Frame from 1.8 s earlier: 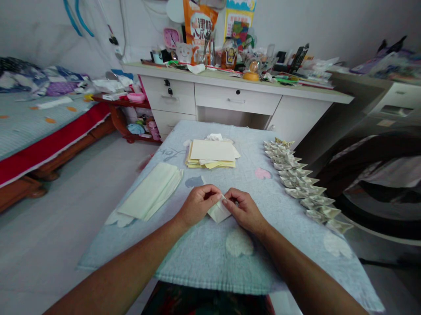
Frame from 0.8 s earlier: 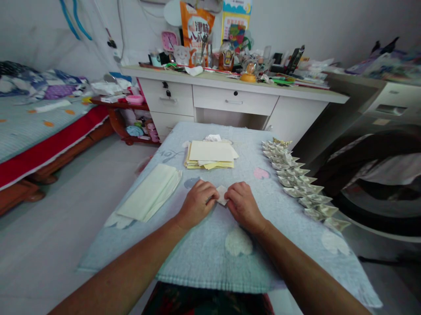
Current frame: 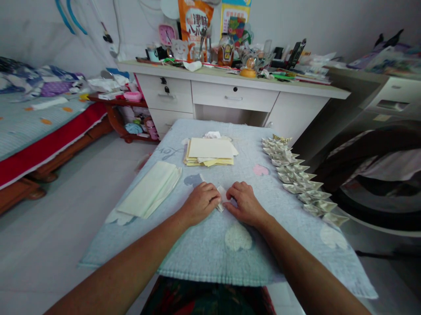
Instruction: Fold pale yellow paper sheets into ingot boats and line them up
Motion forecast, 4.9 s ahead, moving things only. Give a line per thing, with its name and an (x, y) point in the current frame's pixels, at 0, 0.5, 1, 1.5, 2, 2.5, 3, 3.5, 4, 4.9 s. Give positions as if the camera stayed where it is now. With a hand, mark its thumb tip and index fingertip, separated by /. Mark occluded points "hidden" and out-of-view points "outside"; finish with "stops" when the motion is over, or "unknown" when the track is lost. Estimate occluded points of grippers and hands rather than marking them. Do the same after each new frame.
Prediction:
left hand: (221, 199)/(220, 203) (219, 207)/(222, 200) (220, 207)/(221, 192) (219, 206)/(223, 189) (218, 207)/(223, 189) (218, 207)/(223, 190) (219, 207)/(222, 193) (216, 211)/(223, 201) (218, 202)/(219, 204) (213, 200)/(212, 201)
right hand: (224, 203)/(228, 201) (230, 198)/(235, 188) (226, 200)/(218, 194) (230, 200)/(222, 192) (235, 199)/(225, 195) (237, 202)/(228, 200) (231, 200)/(229, 198) (226, 205)/(223, 203) (227, 200)/(225, 199) (226, 200)/(224, 202)

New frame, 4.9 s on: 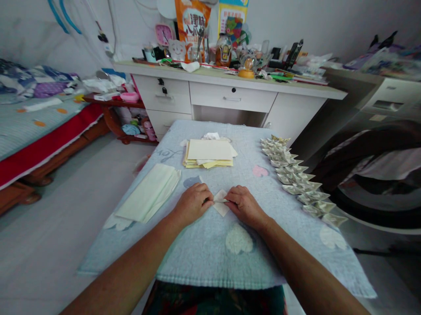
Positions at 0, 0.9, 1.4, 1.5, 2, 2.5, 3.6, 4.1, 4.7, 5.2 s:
left hand: (213, 203)/(212, 204) (212, 201)/(212, 203) (214, 200)/(212, 201) (215, 200)/(212, 201) (214, 201)/(211, 201) (211, 200)/(210, 201) (218, 200)/(225, 198) (217, 200)/(225, 197) (217, 199)/(225, 197) (214, 200)/(222, 195)
right hand: (226, 203)/(224, 204) (232, 201)/(233, 204) (231, 198)/(231, 201) (231, 198)/(231, 202) (223, 198)/(224, 200) (223, 197)/(228, 199) (227, 197)/(230, 199) (231, 198)/(234, 202) (222, 198)/(229, 188) (225, 199)/(231, 182)

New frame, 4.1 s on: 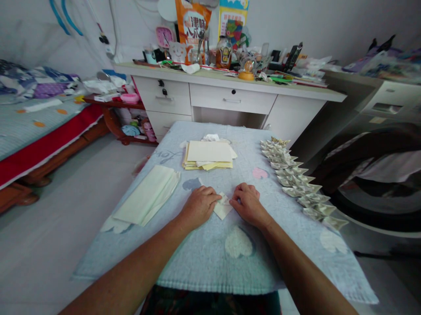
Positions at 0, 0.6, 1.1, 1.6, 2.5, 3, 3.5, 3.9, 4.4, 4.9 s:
small folded pale yellow paper: (222, 207) (221, 208) (220, 206) (221, 206) (219, 205) (220, 206) (222, 197) (226, 195) (225, 198) (220, 202)
left hand: (216, 202)/(224, 199) (216, 201)/(224, 199) (214, 203)/(221, 197) (213, 203)/(222, 197) (210, 203)/(211, 198) (219, 203)/(219, 193) (215, 193)/(217, 187) (220, 194)/(216, 194) (217, 201)/(221, 202) (210, 207)/(214, 208)
right hand: (230, 201)/(233, 204) (221, 201)/(229, 190) (224, 201)/(230, 184) (228, 199)/(235, 181) (225, 201)/(234, 180) (226, 202)/(226, 196) (225, 200)/(230, 183) (226, 197)/(227, 194) (231, 201)/(225, 199) (232, 207)/(227, 206)

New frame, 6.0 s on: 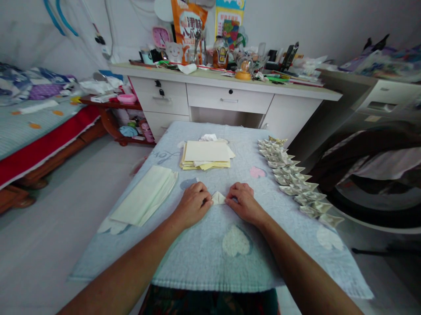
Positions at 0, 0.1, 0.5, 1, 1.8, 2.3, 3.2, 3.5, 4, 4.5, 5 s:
left hand: (212, 202)/(210, 205) (211, 202)/(208, 205) (210, 202)/(208, 204) (211, 202)/(207, 205) (207, 201)/(205, 204) (218, 206)/(227, 203) (216, 205)/(224, 203) (220, 200)/(222, 203) (213, 203)/(217, 190) (209, 205)/(218, 191) (209, 205)/(220, 196)
right hand: (226, 200)/(227, 202) (225, 200)/(227, 201) (225, 198)/(227, 201) (225, 198)/(228, 202) (225, 197)/(228, 200) (224, 198)/(228, 201) (225, 199)/(227, 193) (226, 197)/(227, 193) (222, 200)/(226, 192) (219, 200)/(221, 194) (228, 198)/(230, 189)

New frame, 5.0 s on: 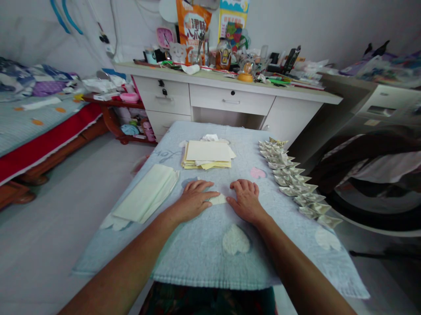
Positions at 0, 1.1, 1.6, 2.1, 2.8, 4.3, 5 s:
left hand: (209, 204)/(221, 196) (214, 197)/(209, 193) (218, 198)/(215, 188) (222, 200)/(219, 190) (216, 197)/(218, 188) (222, 200)/(218, 204) (217, 194)/(217, 193)
right hand: (228, 197)/(231, 189) (221, 199)/(219, 192) (227, 196)/(223, 193) stops

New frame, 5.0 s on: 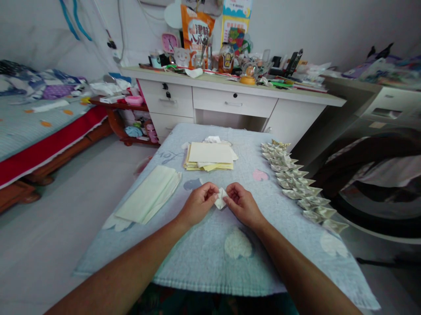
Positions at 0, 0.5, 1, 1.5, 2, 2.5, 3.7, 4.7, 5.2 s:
left hand: (219, 196)/(219, 195) (216, 198)/(225, 197) (219, 207)/(225, 202) (219, 203)/(220, 204) (218, 200)/(218, 201) (218, 197)/(216, 200) (214, 197)/(215, 196) (219, 197)/(227, 196) (216, 198)/(226, 196)
right hand: (225, 198)/(226, 197) (231, 207)/(225, 199) (231, 207)/(225, 201) (229, 203)/(225, 204) (228, 201)/(228, 202) (228, 197)/(230, 200) (227, 197)/(230, 200) (223, 198)/(230, 197) (232, 199)/(233, 193)

